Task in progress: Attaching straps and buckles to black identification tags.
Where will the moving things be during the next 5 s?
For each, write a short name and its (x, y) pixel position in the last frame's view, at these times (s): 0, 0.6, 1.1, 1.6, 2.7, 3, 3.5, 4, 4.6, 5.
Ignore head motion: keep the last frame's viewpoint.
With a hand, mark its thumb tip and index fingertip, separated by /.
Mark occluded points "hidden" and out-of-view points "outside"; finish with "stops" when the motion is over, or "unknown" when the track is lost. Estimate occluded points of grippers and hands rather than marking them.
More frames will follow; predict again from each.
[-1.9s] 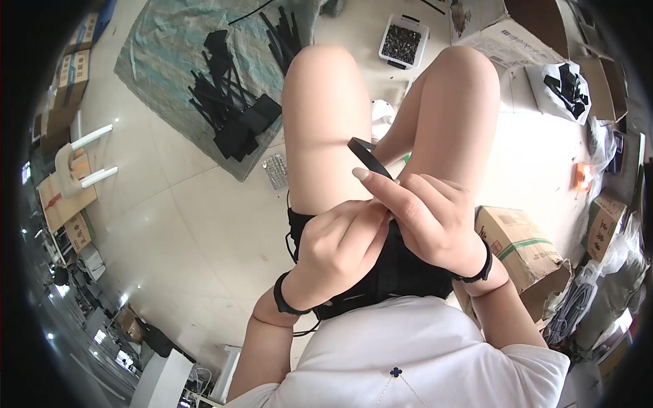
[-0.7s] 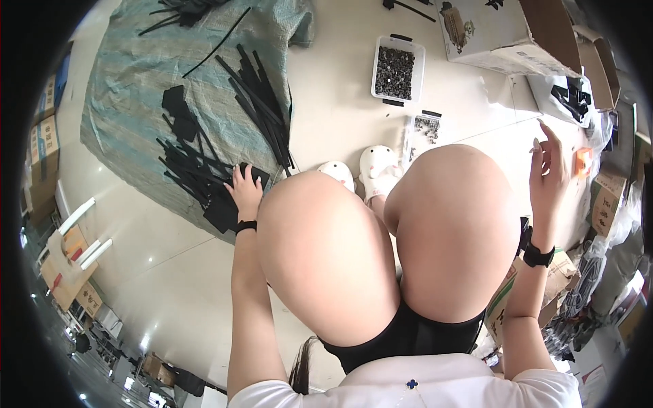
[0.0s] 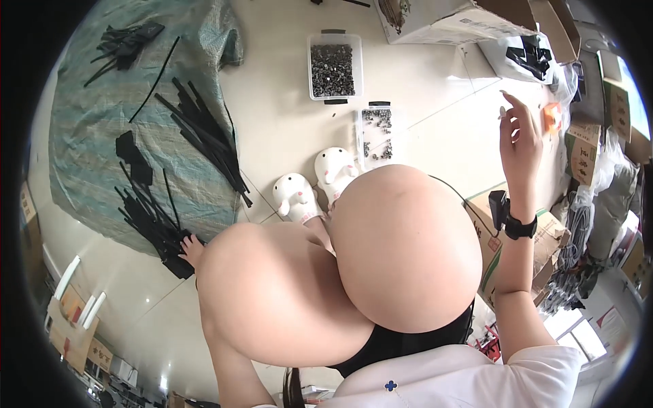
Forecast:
large open cardboard box: (454, 18) (454, 18) (454, 18) (454, 18) (454, 18) (454, 18) (468, 5) (496, 53) (510, 121) (524, 127)
thin black strap: hidden hidden hidden hidden hidden (230, 125) (210, 140) (179, 152) (157, 189) (141, 222)
clear plastic tub of silver fasteners: (377, 136) (377, 136) (389, 126) (367, 109) (395, 111) stops
left hand: (206, 239)/(194, 226) (255, 264)/(234, 251) (263, 237)/(239, 219) (153, 244)/(135, 251) (211, 184)/(201, 184) (327, 144)/(396, 159) (239, 159)/(235, 155) (224, 205)/(219, 203) (247, 283)/(241, 278) (161, 243)/(159, 239)
right hand: (507, 114)/(506, 95) (407, 152)/(418, 139) (399, 147)/(394, 151) (401, 118)/(400, 115) (431, 119)/(427, 113) (500, 85)/(513, 68) (492, 37)/(502, 32) (509, 132)/(519, 129) (509, 223)/(504, 215) (480, 116)/(478, 108)

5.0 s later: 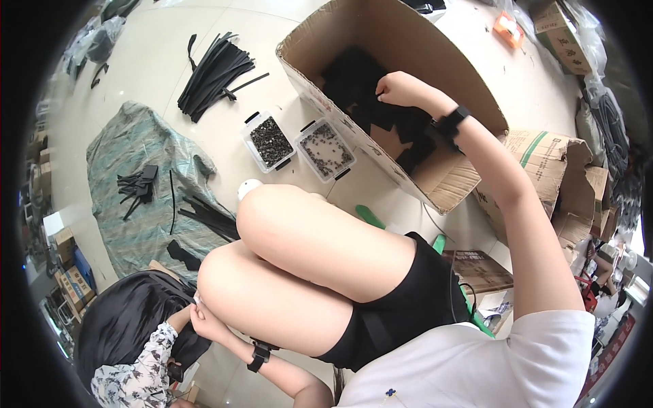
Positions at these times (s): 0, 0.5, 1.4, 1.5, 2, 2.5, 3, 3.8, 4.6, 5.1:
large open cardboard box: (388, 100) (388, 100) (388, 100) (388, 100) (382, 113) (365, 92) (326, 71) (278, 171) stops
black rectangular identification tag: hidden hidden (395, 147) (378, 199) (308, 287) (306, 293) (297, 304) (199, 318) (262, 336) (297, 333)
thin black strap: (187, 292) (180, 319) (339, 371) (292, 298) (308, 279) (301, 285) (295, 299) (233, 346) (376, 333) (374, 326)
left hand: (200, 299)/(201, 299) (210, 332)/(210, 331) (264, 380)/(275, 372) (307, 349)/(324, 340) (316, 298)/(326, 283) (314, 303)/(319, 288) (306, 313)/(310, 299) (197, 320)/(206, 315) (297, 356)/(259, 327) (312, 345)/(274, 336)
right hand: (386, 100)/(383, 95) (368, 128)/(364, 108) (436, 165)/(440, 164) (424, 218)/(430, 213) (417, 179)/(417, 149) (401, 154)/(396, 137) (363, 114)/(357, 98) (350, 127)/(335, 93) (310, 294)/(301, 285) (324, 321)/(326, 315)

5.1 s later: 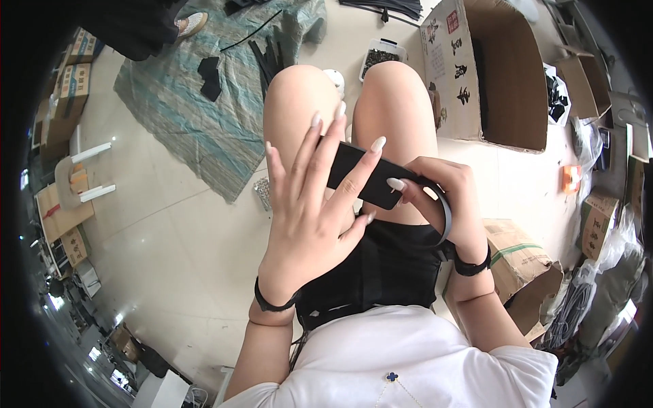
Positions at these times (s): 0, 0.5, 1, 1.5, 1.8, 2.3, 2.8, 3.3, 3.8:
black rectangular identification tag: (364, 174) (353, 201) (369, 223) (367, 220) (369, 220) (374, 226) (372, 227) (364, 223) (370, 234)
thin black strap: (448, 216) (440, 265) (403, 268) (399, 262) (397, 258) (399, 253) (404, 259) (382, 225) (441, 236)
left hand: (347, 205)/(372, 147) (367, 205)/(352, 185) (370, 233)/(365, 207) (368, 232)/(365, 199) (369, 230)/(364, 197) (371, 236)/(369, 207) (370, 235)/(371, 205) (361, 231)/(361, 203) (367, 236)/(373, 213)
right hand: (402, 184)/(407, 180) (420, 222)/(421, 197) (395, 243)/(402, 242) (396, 241)/(396, 231) (390, 240)/(396, 227) (400, 237)/(407, 242) (394, 235)/(403, 226) (388, 242)/(390, 242) (397, 233)/(402, 204)

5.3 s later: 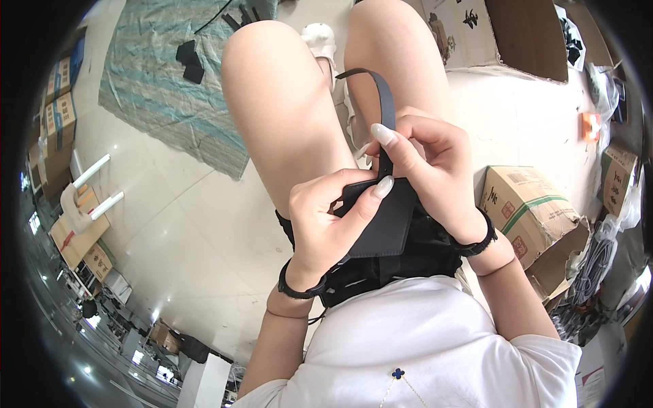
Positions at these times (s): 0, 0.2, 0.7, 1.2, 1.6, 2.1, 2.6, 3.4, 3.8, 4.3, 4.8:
black rectangular identification tag: (377, 219) (354, 216) (219, 15) (341, 16) (445, 30) outside outside outside outside outside outside
thin black strap: (386, 102) (350, 116) outside outside outside outside hidden outside outside outside hidden
left hand: (380, 185)/(372, 179) (352, 174)/(350, 173) outside outside outside outside outside outside outside outside outside
right hand: (378, 138)/(381, 157) (424, 96)/(414, 110) (376, 35)/(375, 31) (376, 25)/(382, 25) (391, 18)/(396, 19) outside unknown

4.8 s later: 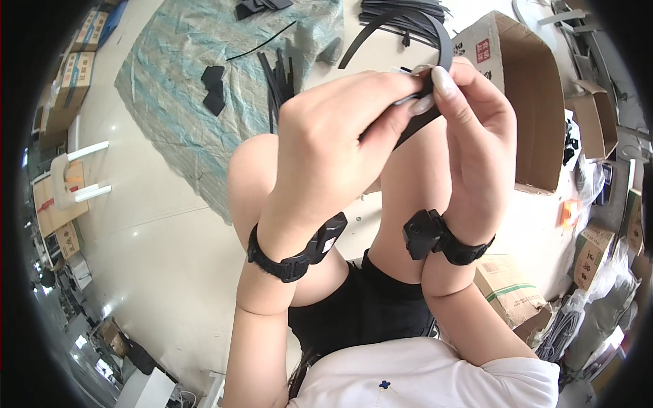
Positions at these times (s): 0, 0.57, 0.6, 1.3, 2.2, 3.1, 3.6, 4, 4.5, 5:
black rectangular identification tag: (416, 122) (408, 139) (413, 138) (407, 159) (324, 127) (360, 104) (398, 130) (413, 159) (424, 131) (427, 154)
thin black strap: (418, 14) (426, 21) (433, 23) (444, 15) (355, 7) (355, 20) (388, 38) (411, 67) (385, 56) (411, 75)
small metal stud: hidden hidden hidden hidden hidden hidden (536, 142) (457, 106) (449, 95) (454, 111)
small metal screw: hidden hidden hidden (433, 102) hidden hidden (418, 63) hidden hidden hidden
left hand: (400, 99)/(408, 87) (405, 98)/(402, 76) (408, 100)/(407, 77) (451, 136)/(429, 106) (299, 62)/(330, 50) (314, 50)/(335, 45) (413, 93)/(420, 81) (427, 130)/(427, 117) (423, 119)/(410, 118) (421, 121)/(411, 125)
right hand: (442, 81)/(425, 72) (410, 79)/(411, 74) (420, 77)/(417, 73) (458, 84)/(449, 67) (475, 106)/(469, 98) (418, 148)/(419, 150) (536, 133)/(524, 133) (472, 101)/(458, 97) (455, 93)/(448, 87) (457, 103)/(450, 103)

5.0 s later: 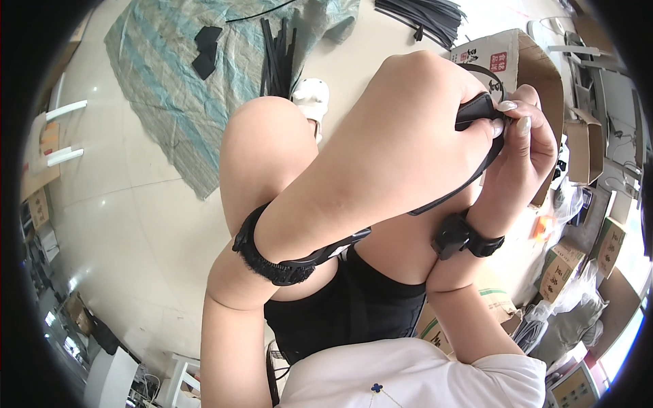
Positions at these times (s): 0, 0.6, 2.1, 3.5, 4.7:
black rectangular identification tag: (477, 153) (468, 162) (469, 163) (470, 167) (493, 140)
thin black strap: (480, 69) (487, 71) (482, 63) (486, 72) (500, 83)
right hand: (513, 111)/(504, 108) (515, 105)/(508, 90) (507, 104)/(514, 99) (536, 119)/(513, 110) (525, 115)/(520, 103)

